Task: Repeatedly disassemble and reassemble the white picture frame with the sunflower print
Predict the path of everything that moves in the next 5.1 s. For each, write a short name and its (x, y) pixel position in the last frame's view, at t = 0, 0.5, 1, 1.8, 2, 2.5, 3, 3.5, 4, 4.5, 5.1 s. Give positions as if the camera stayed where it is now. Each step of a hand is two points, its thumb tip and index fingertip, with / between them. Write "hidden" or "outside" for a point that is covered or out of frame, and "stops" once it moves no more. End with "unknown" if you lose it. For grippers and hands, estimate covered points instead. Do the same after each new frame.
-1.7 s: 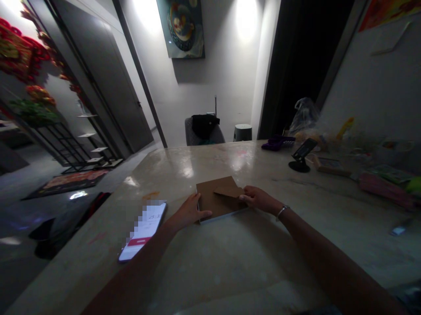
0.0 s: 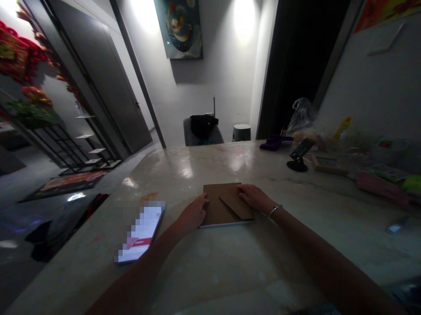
white picture frame: (225, 207) (225, 206) (224, 206) (225, 206) (225, 206) (222, 204) (221, 203) (222, 202) (221, 202) (227, 187) (223, 195)
brown backing board with stand: (225, 204) (225, 203) (224, 205) (225, 205) (225, 204) (222, 202) (221, 201) (222, 200) (221, 200) (216, 209) (211, 221)
sunflower print: hidden hidden hidden hidden hidden hidden hidden hidden hidden (225, 185) (222, 194)
left hand: (201, 211)/(210, 201) (209, 202)/(210, 195) (211, 202)/(211, 193) (212, 225)/(209, 195) (212, 224)/(210, 196) (210, 217)/(206, 195) (201, 197)/(194, 175) (202, 203)/(204, 182) (202, 198)/(200, 201) (203, 193)/(204, 192) (207, 204)/(203, 190)
right hand: (240, 195)/(237, 188) (241, 197)/(236, 188) (240, 199)/(236, 188) (249, 216)/(238, 191) (248, 216)/(237, 191) (242, 207)/(235, 187) (245, 186)/(247, 166) (242, 196)/(236, 178) (230, 210)/(227, 192) (235, 191)/(228, 185) (231, 203)/(225, 195)

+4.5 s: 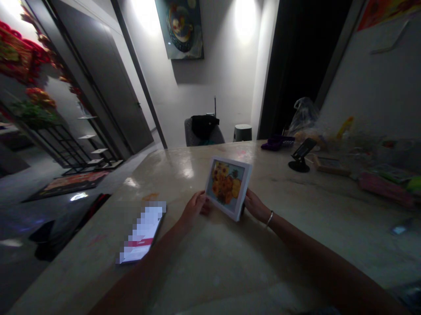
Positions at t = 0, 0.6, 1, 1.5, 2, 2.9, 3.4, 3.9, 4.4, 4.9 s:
white picture frame: (228, 188) (224, 195) (224, 200) (226, 202) (226, 203) (226, 202) (226, 201) (229, 188) (213, 198) (222, 203)
brown backing board with stand: (218, 210) (212, 222) hidden hidden hidden hidden hidden hidden (217, 195) (223, 201)
sunflower print: (226, 186) (223, 195) (224, 199) (226, 201) (225, 201) (226, 201) (225, 200) (227, 186) hidden hidden
left hand: (204, 194)/(205, 192) (208, 205)/(204, 191) (206, 207)/(205, 192) (207, 208)/(207, 197) (202, 190)/(208, 203) (203, 192)/(205, 200) (210, 202)/(208, 197) (220, 204)/(219, 196) (188, 184)/(209, 184) (204, 192)/(214, 191)
right hand: (236, 192)/(229, 185) (233, 204)/(227, 196) (244, 190)/(240, 189) (244, 195)/(244, 192) (249, 181)/(244, 197) (246, 186)/(248, 193) (244, 190)/(244, 193) (249, 179)/(245, 170) (239, 191)/(229, 190) (234, 196)/(229, 192)

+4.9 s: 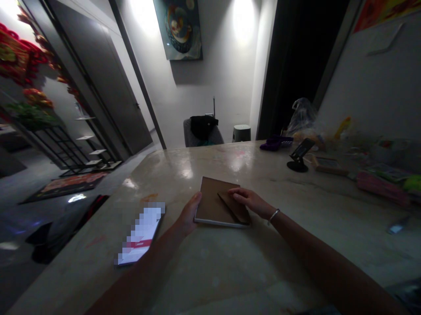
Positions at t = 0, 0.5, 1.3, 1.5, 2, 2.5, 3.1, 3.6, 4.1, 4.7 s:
white picture frame: (221, 204) (224, 208) (223, 218) (224, 219) (227, 206) (224, 198) (224, 198) (226, 196) stops
brown backing board with stand: (222, 201) (224, 205) (223, 217) (224, 218) (227, 204) (224, 196) (224, 196) (226, 193) stops
left hand: (203, 192)/(212, 192) (207, 201)/(213, 197) (196, 194)/(200, 193) (196, 194)/(201, 191) (207, 198)/(215, 197) (203, 195)/(211, 194) (203, 193)/(215, 195) (206, 196)/(213, 195) stops
right hand: (233, 196)/(228, 193) (236, 198)/(234, 189) (238, 194)/(234, 186) (238, 193)/(234, 187) (244, 189)/(239, 184) (241, 190)/(235, 190) stops

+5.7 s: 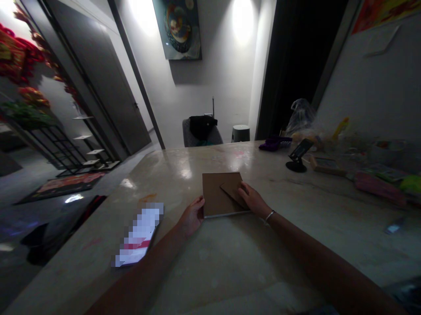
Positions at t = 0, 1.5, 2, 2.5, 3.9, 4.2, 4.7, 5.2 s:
white picture frame: (226, 198) (221, 205) (219, 209) (219, 207) (216, 204) stops
brown backing board with stand: (225, 193) (220, 197) (218, 200) (227, 184) hidden (252, 179) stops
left hand: (207, 201)/(211, 194) (204, 198)/(200, 188) (203, 201)/(200, 189) (198, 201)/(198, 193) (193, 203)/(197, 192) (201, 202)/(202, 196) (208, 208)/(204, 200) (207, 207)/(204, 199)
right hand: (238, 189)/(238, 182) (233, 201)/(225, 195) (233, 202)/(224, 197) (238, 188)/(232, 182) unknown

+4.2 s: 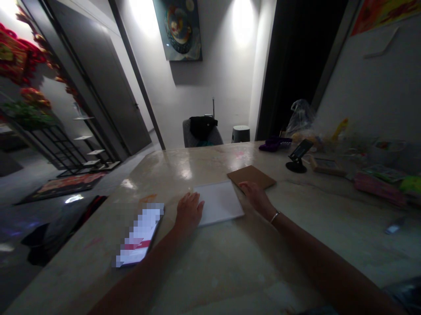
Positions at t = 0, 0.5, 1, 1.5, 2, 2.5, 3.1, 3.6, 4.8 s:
sunflower print: (217, 202) (217, 201) (217, 200) (219, 191) (244, 166) (218, 191) (216, 194) (218, 196) (218, 200)
left hand: (201, 202)/(202, 196) (208, 208)/(204, 200) (208, 207)/(204, 199) (202, 199)/(201, 193) (204, 200)/(205, 196) (207, 200)/(209, 201) (199, 196)/(200, 192) (198, 196)/(194, 187) (200, 205)/(204, 198)
right hand: (244, 187)/(240, 185) (231, 207)/(228, 197) (226, 217)/(226, 198) (239, 190)/(235, 189) (248, 182)/(252, 178) (231, 197)/(231, 189) (237, 190)/(236, 188) (237, 194)/(235, 188) (233, 203)/(230, 193)

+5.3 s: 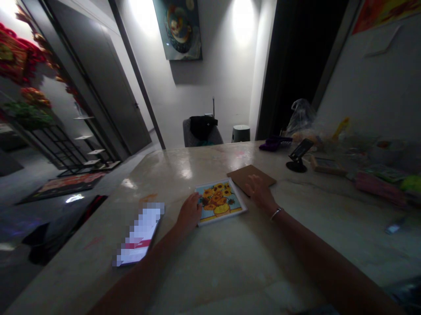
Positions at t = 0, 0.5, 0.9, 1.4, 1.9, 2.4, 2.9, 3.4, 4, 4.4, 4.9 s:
brown backing board with stand: (251, 179) (248, 179) (248, 179) (248, 173) (251, 173) (224, 179) (222, 191) (223, 196) (224, 196) (222, 197) (221, 199)
right hand: (247, 185)/(247, 176) (263, 181)/(270, 175) (267, 176)/(274, 171) (261, 176)/(260, 175) (256, 180)/(258, 178) (247, 188)/(242, 185) (242, 189)/(242, 182) (241, 194)/(240, 193) (242, 192)/(240, 190) (239, 194)/(236, 187) (241, 195)/(235, 191)

